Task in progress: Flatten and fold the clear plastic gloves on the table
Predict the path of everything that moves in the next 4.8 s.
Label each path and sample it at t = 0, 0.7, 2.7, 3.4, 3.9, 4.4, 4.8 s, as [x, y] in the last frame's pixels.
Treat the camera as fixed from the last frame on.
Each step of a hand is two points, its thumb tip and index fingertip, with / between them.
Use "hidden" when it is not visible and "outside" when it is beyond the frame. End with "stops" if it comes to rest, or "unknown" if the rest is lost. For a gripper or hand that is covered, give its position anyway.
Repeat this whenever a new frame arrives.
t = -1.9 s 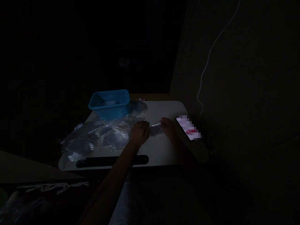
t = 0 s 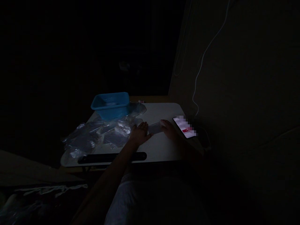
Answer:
clear plastic glove: [154, 129] [155, 129] [148, 126] [135, 103] [103, 89] [106, 102] [106, 102]
left hand: [152, 133]/[149, 125] [153, 134]/[149, 125] [143, 126]/[143, 127] [133, 110]/[133, 112] [92, 101]/[96, 101] [97, 105]/[99, 104] [97, 105]/[100, 104]
right hand: [161, 126]/[159, 121] [157, 126]/[157, 124] [154, 124]/[155, 125] [144, 105]/[147, 108] [118, 96]/[119, 97] [116, 108]/[116, 108] [120, 105]/[120, 105]

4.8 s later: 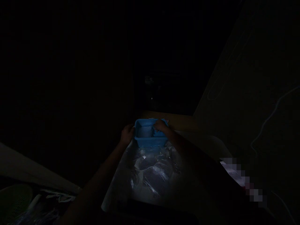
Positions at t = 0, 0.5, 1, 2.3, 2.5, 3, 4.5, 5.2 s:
clear plastic glove: hidden hidden [173, 153] [181, 160] [179, 160] [184, 159] [192, 174] [193, 176]
left hand: [134, 128]/[135, 126] [134, 129]/[136, 126] [164, 153]/[167, 149] [177, 163]/[175, 159] [175, 162]/[174, 160] [176, 162]/[176, 157] [187, 173]/[186, 163] [204, 206]/[200, 199]
right hand: [153, 127]/[153, 129] [156, 124]/[151, 124] [184, 147]/[178, 144] [182, 160]/[179, 162] [179, 163]/[178, 164] [191, 159]/[188, 161] [195, 195]/[190, 191] [203, 194]/[192, 182]

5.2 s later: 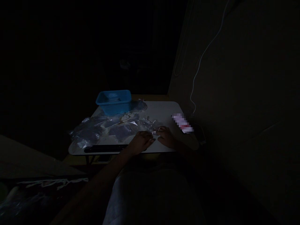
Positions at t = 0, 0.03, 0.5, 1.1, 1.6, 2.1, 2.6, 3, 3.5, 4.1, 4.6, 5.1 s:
left hand: [154, 141]/[154, 140] [154, 141]/[154, 140] [153, 138]/[155, 131] [144, 133]/[141, 135] [149, 138]/[149, 136] [148, 138]/[144, 131] [151, 136]/[153, 133] [157, 138]/[154, 130] [152, 137]/[149, 126] [159, 138]/[156, 130] [158, 143]/[150, 129] [156, 143]/[152, 129]
right hand: [158, 138]/[152, 133] [159, 137]/[152, 132] [160, 136]/[152, 134] [163, 132]/[161, 132] [154, 137]/[156, 136] [161, 134]/[161, 136] [162, 135]/[161, 138] [170, 129]/[167, 131] [156, 136]/[155, 128] [162, 137]/[158, 135] [162, 123]/[159, 119] [156, 129]/[155, 123]

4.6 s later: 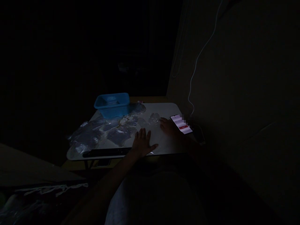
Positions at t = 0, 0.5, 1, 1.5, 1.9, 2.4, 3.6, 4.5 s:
right hand: [161, 124]/[158, 121] [155, 131]/[155, 125] [158, 120]/[158, 116] [153, 127]/[150, 122] [152, 120]/[150, 116] [152, 126]/[149, 121] [144, 123]/[141, 120] [170, 147]/[165, 141]

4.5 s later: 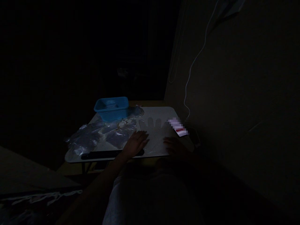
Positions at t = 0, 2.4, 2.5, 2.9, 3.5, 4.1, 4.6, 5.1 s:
left hand: [146, 141]/[148, 136] [147, 146]/[148, 137] [147, 146]/[148, 137] [147, 145]/[147, 137] [142, 144]/[142, 137] [149, 156]/[149, 144] [154, 139]/[156, 133] [157, 141]/[156, 135]
right hand: [167, 149]/[162, 144] [164, 125]/[164, 127] [164, 125]/[163, 128] [159, 132]/[156, 131] [157, 137]/[152, 135] [156, 138]/[153, 134] [156, 138]/[152, 134] [163, 133]/[159, 129]

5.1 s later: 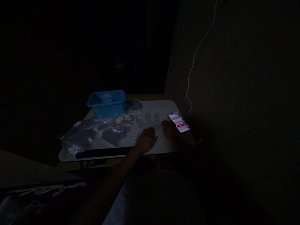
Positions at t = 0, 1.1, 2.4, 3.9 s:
left hand: [157, 138]/[156, 131] [158, 138]/[156, 131] [157, 138]/[155, 131] [143, 143]/[141, 134]
right hand: [163, 129]/[159, 125] [159, 131]/[157, 124] [158, 132]/[156, 125] [145, 144]/[142, 134]

